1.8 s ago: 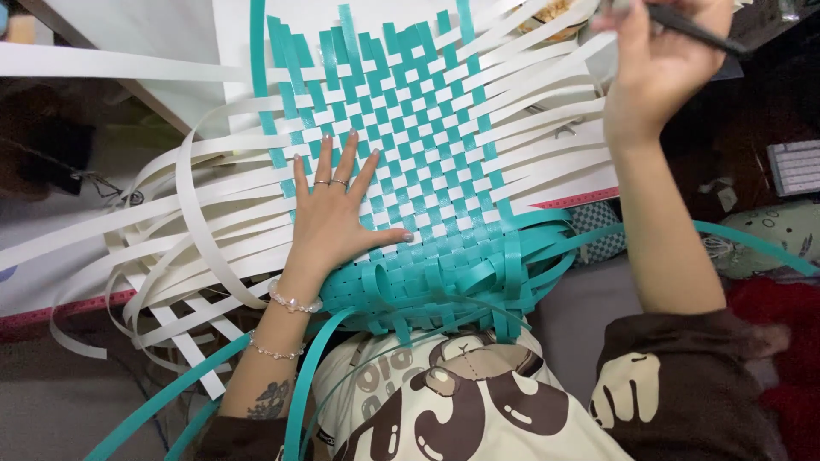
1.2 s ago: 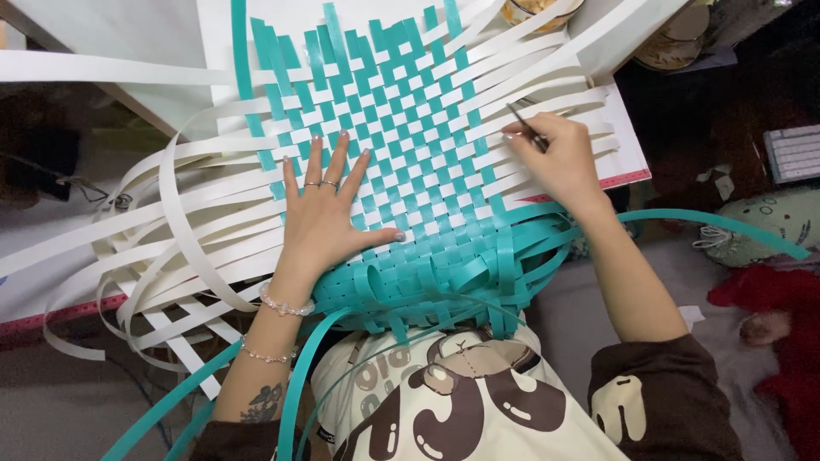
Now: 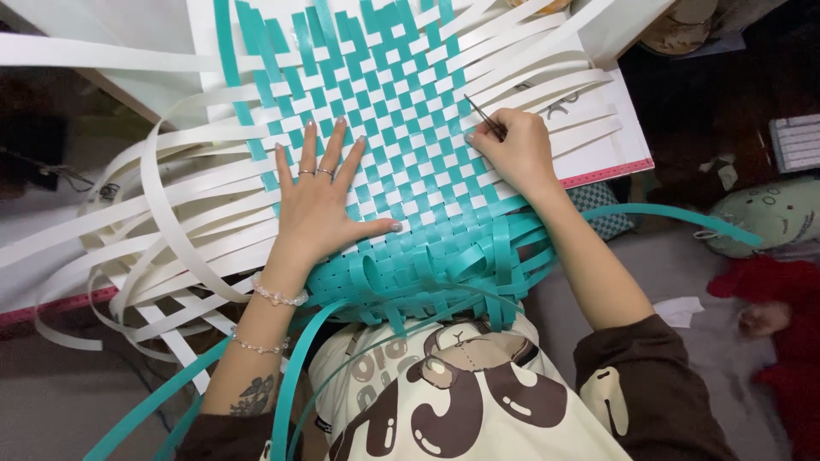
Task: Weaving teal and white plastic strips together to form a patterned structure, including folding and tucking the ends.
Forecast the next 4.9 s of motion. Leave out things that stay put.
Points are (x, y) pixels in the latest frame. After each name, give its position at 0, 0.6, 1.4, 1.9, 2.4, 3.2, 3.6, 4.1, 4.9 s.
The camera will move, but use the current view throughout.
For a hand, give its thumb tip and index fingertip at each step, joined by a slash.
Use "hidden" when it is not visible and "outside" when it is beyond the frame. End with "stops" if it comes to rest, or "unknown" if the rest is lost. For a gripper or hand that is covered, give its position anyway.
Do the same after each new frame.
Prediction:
black tweezers: (484, 117) (452, 64) (447, 68) (450, 86) (495, 161) (337, 225) (280, 215) (277, 205) (340, 199)
left hand: (404, 228)/(365, 142) (402, 228)/(363, 140) (401, 230)/(368, 143) (403, 232)/(369, 143) (409, 233)/(368, 148) (238, 218)/(240, 183) (250, 219)/(245, 181) (247, 221)/(246, 180) (254, 213)/(250, 179)
right hand: (478, 136)/(481, 135) (442, 69)/(472, 77) (438, 94)/(440, 62) (444, 106)/(446, 79) (487, 178)/(517, 180) (344, 205)/(316, 207) (290, 206)/(262, 201) (291, 192)/(272, 189) (317, 263)/(307, 262)

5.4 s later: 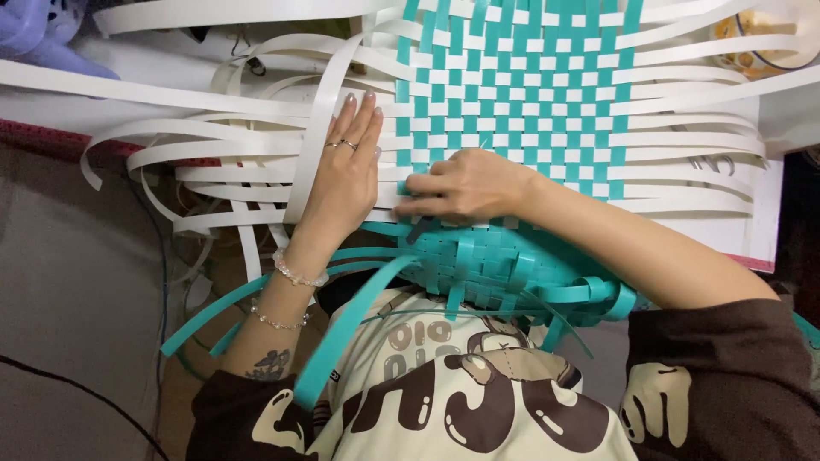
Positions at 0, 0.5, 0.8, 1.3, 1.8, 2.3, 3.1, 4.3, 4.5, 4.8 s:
black tweezers: (419, 228) (404, 132) (413, 128) (421, 132) (405, 76) (398, 72) (427, 45) (444, 15) (453, 14) (466, 2)
left hand: (373, 146)/(381, 112) (372, 146)/(383, 110) (371, 148)/(382, 111) (380, 88)/(411, 55) (385, 104)/(396, 84) (381, 103)/(391, 82) (404, 83)/(403, 23) (447, 84)/outside (443, 76)/outside (447, 71)/outside
right hand: (421, 202)/(401, 199) (423, 122)/(388, 98) (429, 122)/(395, 102) (437, 123)/(409, 110) (423, 73)/(400, 57) (420, 62)/(408, 57) (451, 49)/(414, 28) (470, 31)/outside (477, 30)/outside (488, 22)/outside

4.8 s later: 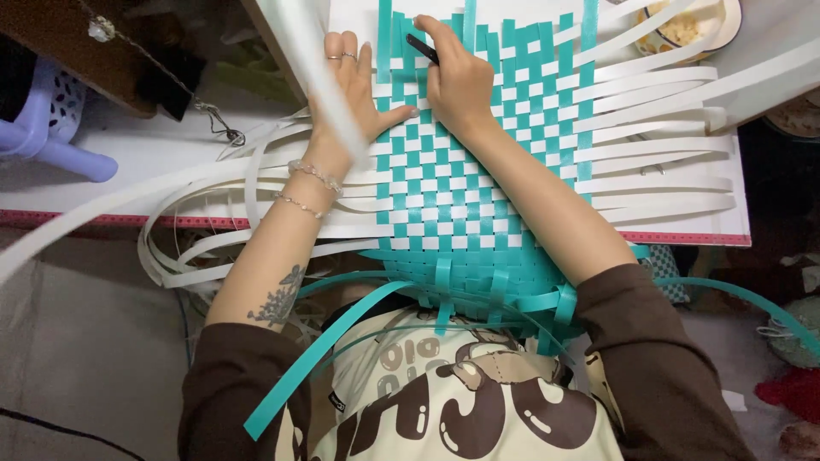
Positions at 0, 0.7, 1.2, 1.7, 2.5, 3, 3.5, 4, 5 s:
black tweezers: (423, 49) (449, 81) (449, 73) (449, 82) (449, 92) (504, 126) (572, 169) (658, 222) (620, 223)
left hand: (417, 108)/(356, 44) (403, 101)/(351, 69) (397, 98)/(363, 62) (384, 89)/(367, 55) (443, 119)/(420, 61) (460, 132)/(431, 55) (465, 133)/(432, 56) (469, 159)/(437, 52) (467, 156)/(434, 53)
right hand: (446, 63)/(419, 22) (453, 77)/(448, 49) (457, 74)/(452, 54) (453, 80)/(450, 72) (454, 83)/(447, 79) unknown

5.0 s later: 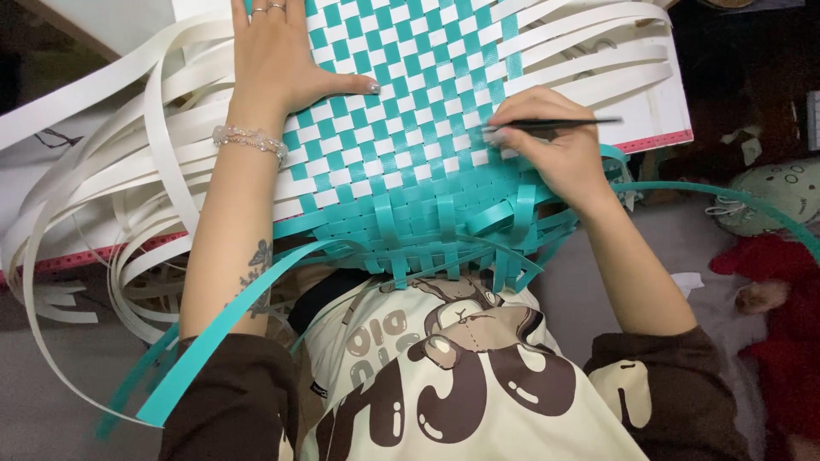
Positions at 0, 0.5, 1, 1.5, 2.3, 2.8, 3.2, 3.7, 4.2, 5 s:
black tweezers: (553, 124) (497, 121) (509, 107) (530, 95) (496, 95) (501, 88) (600, 84) (560, 124) (560, 130) (530, 139)
left hand: (380, 87)/outside outside outside (305, 10)/outside (264, 12)/(274, 13) (418, 90)/outside (456, 165)/(447, 72) (457, 144)/(451, 80) (456, 132)/(450, 77) (453, 131)/(449, 76)
right hand: (497, 128)/(493, 124) (470, 122)/(461, 98) (476, 102)/(483, 81) (502, 85)/(509, 59) (456, 119)/(477, 70) (456, 110)/(478, 70) (570, 68)/(545, 42) (525, 135)/(520, 139) (524, 140)/(521, 148) (494, 147)/(493, 156)

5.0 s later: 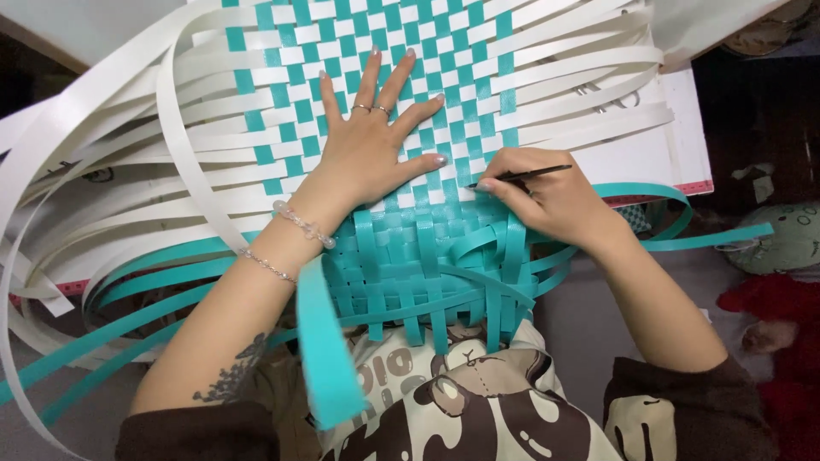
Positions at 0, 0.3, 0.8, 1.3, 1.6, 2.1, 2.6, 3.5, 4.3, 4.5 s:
black tweezers: (523, 175) (518, 169) (480, 183) (461, 183) (384, 196) (383, 192) (377, 195) (385, 198) (389, 188) (371, 175)
teal and white woven strip panel: (384, 131) (387, 127) (388, 128) (388, 129) (393, 132) (394, 139) (397, 136) (404, 137) hidden hidden
left hand: (445, 159)/(445, 101) (444, 157)/(444, 100) (420, 150)/(441, 103) (403, 149)/(442, 102) (398, 149)/(414, 81) (408, 142)/(414, 76) (410, 137)/(415, 74) (411, 133)/(409, 69) unknown
right hand: (484, 180)/(483, 189) (482, 182)/(482, 187) (441, 192)/(448, 197) (415, 200)/(414, 182) (352, 214)/(349, 199) (346, 212)/(348, 210) (344, 217)/(347, 215) (346, 218)/(354, 216) (345, 210)/(354, 210) (335, 192)/(342, 194)

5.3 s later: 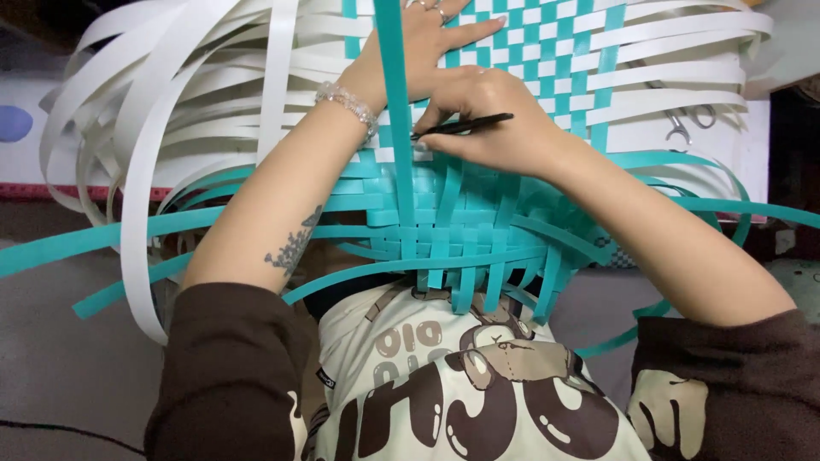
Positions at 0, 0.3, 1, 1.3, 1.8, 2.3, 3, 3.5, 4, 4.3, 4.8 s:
black tweezers: (465, 125) (533, 108) (562, 107) (563, 112) (623, 117) (658, 89) (719, 58) (611, 22) (599, 44) outside outside
teal and white woven strip panel: (477, 90) (476, 82) (480, 75) (478, 78) (477, 77) (478, 75) (478, 73) (474, 63) (469, 64) (471, 64) (466, 72)
left hand: (479, 69)/(502, 18) (485, 73)/(501, 19) (488, 80)/(504, 14) (487, 87)/(502, 14) (488, 85)/(502, 14) (487, 85)/(502, 14) (488, 85)/(501, 14) (486, 87)/(502, 16) stops
right hand: (422, 133)/(424, 130) (482, 117)/(489, 118) (513, 115)/(516, 113) (514, 124)/(517, 120) (575, 120)/(578, 122) (604, 90)/(607, 91) (650, 47)/(632, 68) (615, 50)/(622, 83) (603, 56)/(620, 82) outside outside

